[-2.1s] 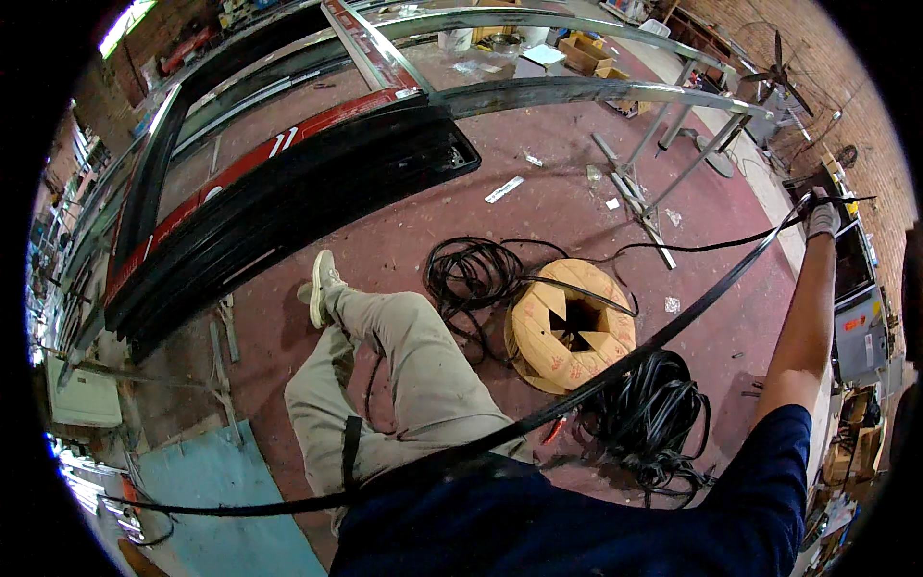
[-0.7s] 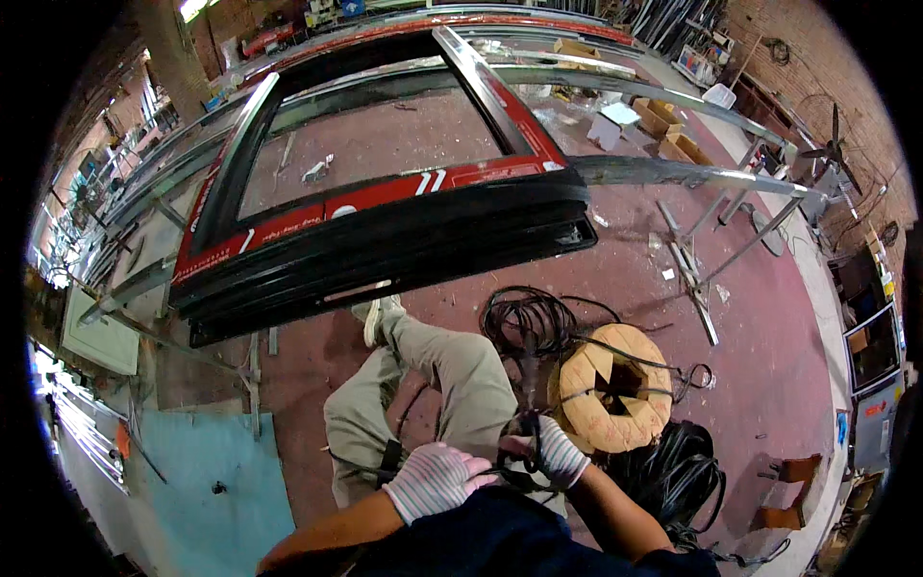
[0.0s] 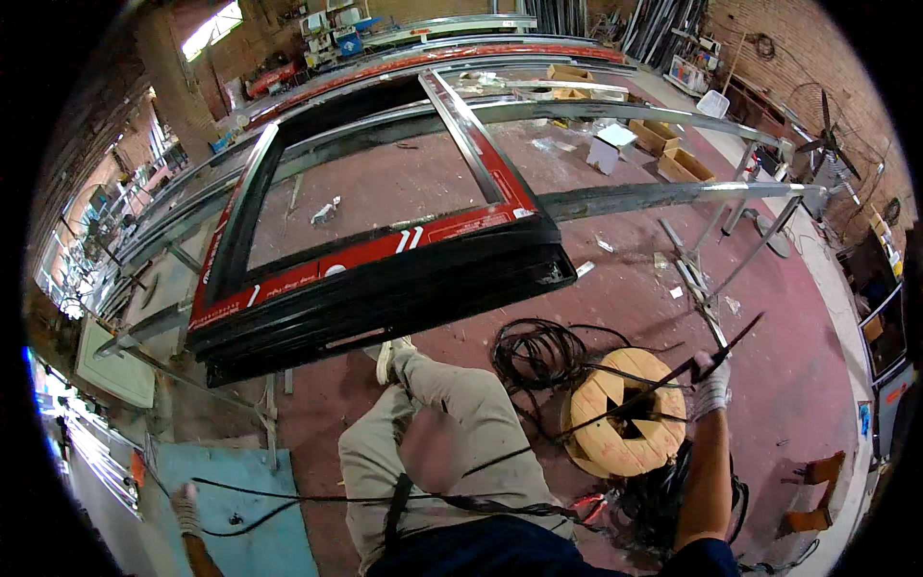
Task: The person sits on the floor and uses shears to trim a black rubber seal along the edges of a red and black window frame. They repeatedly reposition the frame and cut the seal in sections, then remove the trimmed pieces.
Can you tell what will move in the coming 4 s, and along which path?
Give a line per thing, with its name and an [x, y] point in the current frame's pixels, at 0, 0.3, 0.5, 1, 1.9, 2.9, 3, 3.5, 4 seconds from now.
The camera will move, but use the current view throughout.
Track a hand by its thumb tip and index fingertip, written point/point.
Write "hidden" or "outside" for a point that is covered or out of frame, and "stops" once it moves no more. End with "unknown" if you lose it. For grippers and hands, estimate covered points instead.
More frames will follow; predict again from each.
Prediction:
red and black window frame: [363, 199] [363, 199] [363, 199] [347, 192] [335, 221] stops
large dark shears: [723, 353] [659, 384] [648, 356] [578, 308] [616, 380] [574, 306] [575, 305] [590, 339] [561, 391]
long black rubber seal strip: [454, 501] [436, 502] [445, 495] stops
left hand: [191, 479]/[192, 482] [280, 523]/[273, 520] [304, 453]/[291, 430] [353, 335]/[304, 258] [432, 366]/[432, 340] [445, 358]/[439, 309] [443, 358]/[444, 308] [447, 338]/[446, 315] [451, 340]/[437, 321]
right hand: [706, 355]/[710, 360] [636, 396]/[640, 395] [628, 358]/[623, 368] [559, 293]/[561, 298] [540, 416]/[540, 410] [491, 350]/[494, 324] [489, 352]/[490, 327] [557, 382]/[541, 372] [555, 439]/[555, 412]

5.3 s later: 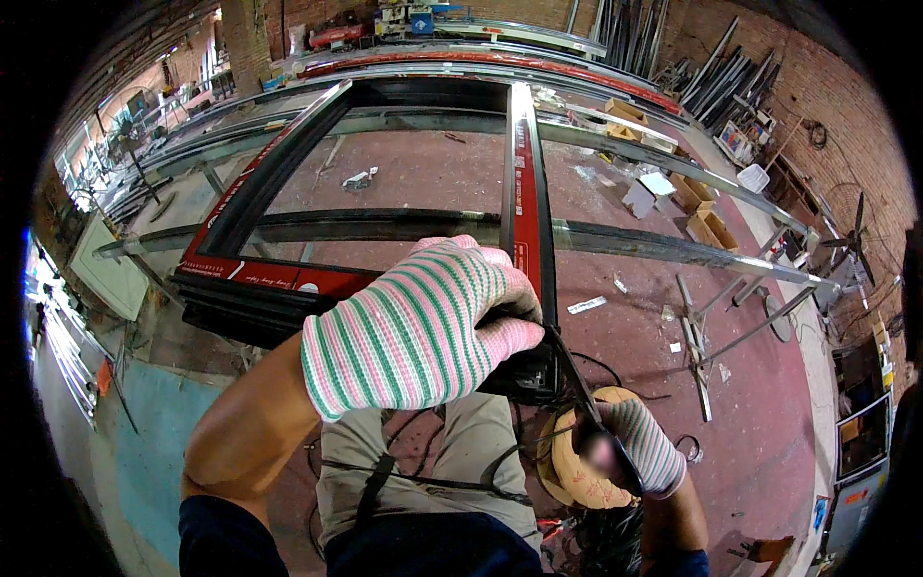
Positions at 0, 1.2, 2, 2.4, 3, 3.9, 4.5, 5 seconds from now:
red and black window frame: [398, 188] [388, 189] [387, 189] [387, 186] [409, 182] [431, 174] [425, 174] [422, 172]
left hand: [527, 340]/[513, 318] [523, 342]/[503, 317] [521, 342]/[505, 319] [521, 344]/[506, 322] [520, 346]/[514, 329] [502, 345]/[494, 319] [515, 346]/[490, 289] [513, 338]/[486, 300]

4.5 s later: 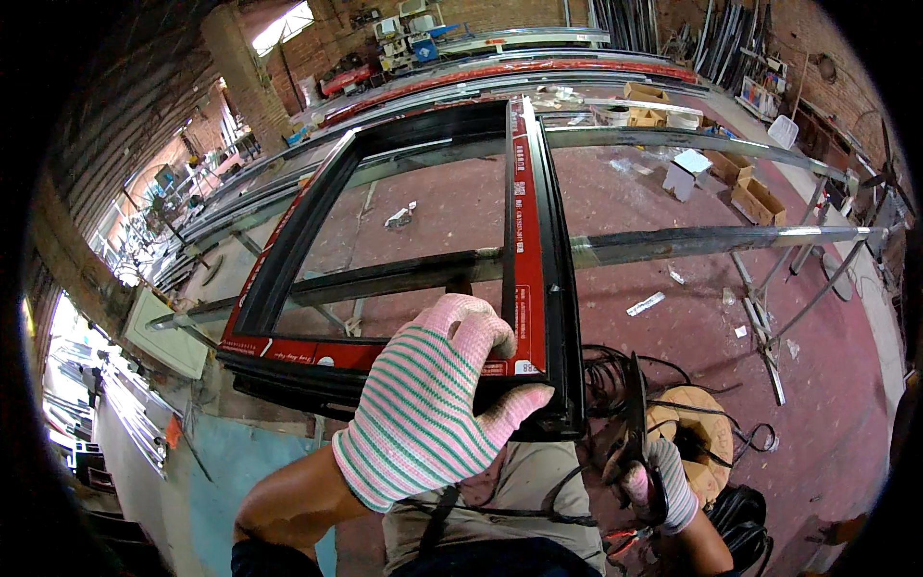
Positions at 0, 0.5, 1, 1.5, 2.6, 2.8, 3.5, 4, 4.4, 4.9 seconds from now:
red and black window frame: [410, 235] [409, 232] [416, 228] [427, 221] [436, 209] [432, 212] [413, 236] [424, 247] [411, 264] [401, 261]
large dark shears: [636, 439] [645, 431] [649, 432] [653, 429] [643, 431] [643, 433] [650, 442] [660, 456] [659, 459] [667, 457]
left hand: [534, 395]/[497, 342] [531, 387]/[497, 352] [522, 396]/[488, 355] [501, 404]/[518, 306] [492, 410]/[520, 316] [473, 407]/[495, 316] [498, 396]/[471, 331] [503, 387]/[488, 328] [470, 388]/[463, 331] [471, 384]/[453, 329]
right hand: [611, 473]/[609, 474] [620, 467]/[615, 470] [624, 467]/[620, 467] [639, 451]/[621, 458] [619, 455]/[612, 470] [620, 458]/[615, 475] [628, 468]/[616, 471] [656, 470]/[629, 487] [663, 469]/[633, 489] [671, 462]/[640, 483]

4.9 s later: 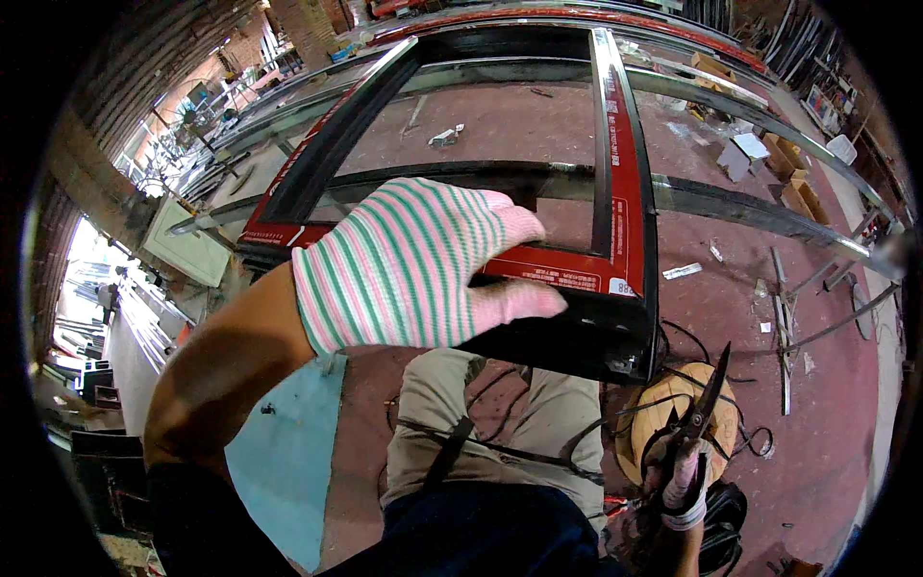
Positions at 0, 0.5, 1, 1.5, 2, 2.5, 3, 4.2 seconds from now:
red and black window frame: [476, 147] [483, 146] [432, 142] [434, 133] [411, 142] [411, 135] [431, 118] [498, 96]
large dark shears: [694, 428] [702, 430] [723, 381] [723, 217] [738, 213] [771, 320] [754, 288] [762, 255]
left hand: [539, 302]/[521, 237] [502, 291]/[501, 232] [375, 278]/[392, 220] [448, 290]/[469, 226] [336, 264]/[358, 213] [445, 287]/[449, 223] [548, 294]/[501, 241] [433, 243]/[407, 158]
right hand: [698, 434]/[660, 450] [698, 443]/[664, 456] [724, 392]/[685, 404] [689, 204]/[686, 235] [700, 220]/[697, 237] [742, 316]/[738, 322] [726, 275]/[717, 299] [736, 249]/[730, 250]

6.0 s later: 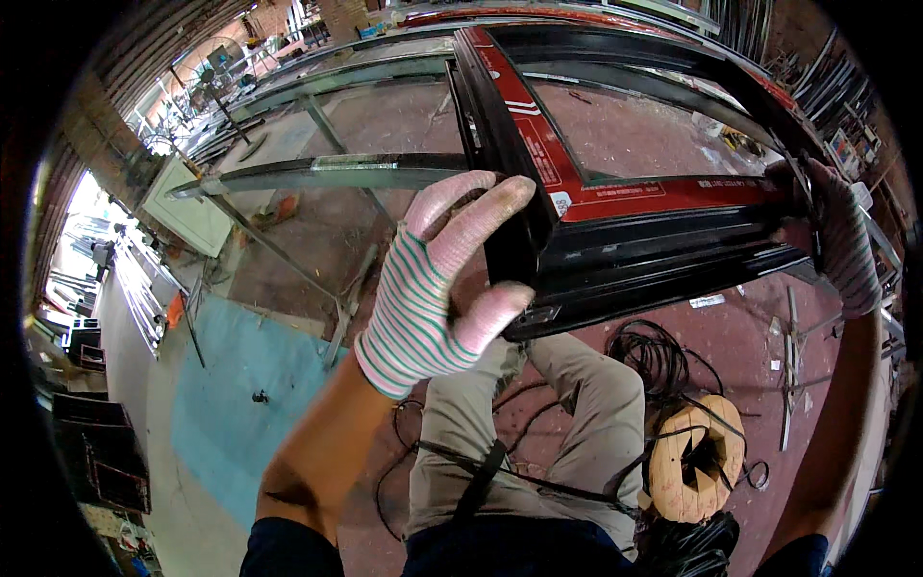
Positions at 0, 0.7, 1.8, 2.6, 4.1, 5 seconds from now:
red and black window frame: [649, 144] [636, 127] [710, 105] [695, 82] [747, 114] [749, 115]
large dark shears: [810, 195] [808, 210] [811, 355] [820, 360] [757, 409] [759, 406]
left hand: [531, 294]/[519, 190] [523, 253]/[563, 123] [752, 309]/[706, 187] [733, 317]/[775, 272] [784, 318]/[785, 299] [780, 320]/[781, 302]
right hand: [788, 230]/[793, 159] [788, 246]/[781, 180] [793, 345]/[817, 318] [765, 329]/[801, 330] [743, 448]/[725, 449] [748, 461]/[719, 448]

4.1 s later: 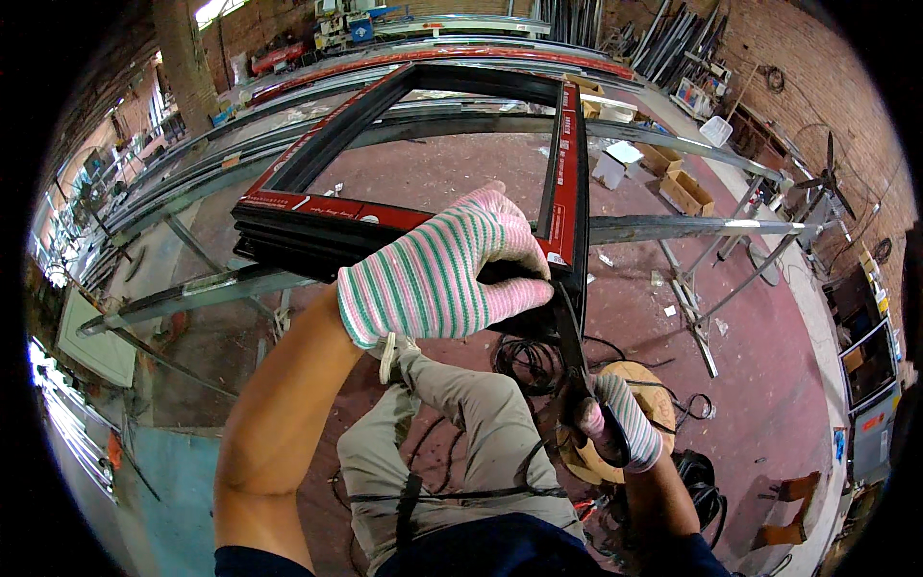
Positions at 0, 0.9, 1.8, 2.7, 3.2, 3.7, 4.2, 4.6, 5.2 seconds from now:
red and black window frame: [440, 159] [446, 156] [450, 160] [487, 157] [494, 155] [503, 156] [481, 160] [465, 167] [452, 170]
large dark shears: [577, 372] [575, 369] [560, 376] [602, 405] [592, 408] [593, 409] [593, 411] [597, 413] [604, 417]
left hand: [533, 299]/[527, 284] [531, 302]/[529, 287] [527, 303]/[526, 287] [533, 297]/[534, 274] [530, 275]/[536, 216] [548, 282]/[558, 210] [533, 281]/[567, 228] [528, 276]/[563, 233] [510, 274]/[550, 227]
right hand: [568, 410]/[570, 414] [571, 419]/[563, 415] [533, 408]/[546, 419] [591, 418]/[573, 434] [592, 422]/[568, 437] [588, 426]/[569, 440] [587, 422]/[571, 434] [590, 427]/[574, 435] [602, 425]/[581, 440]

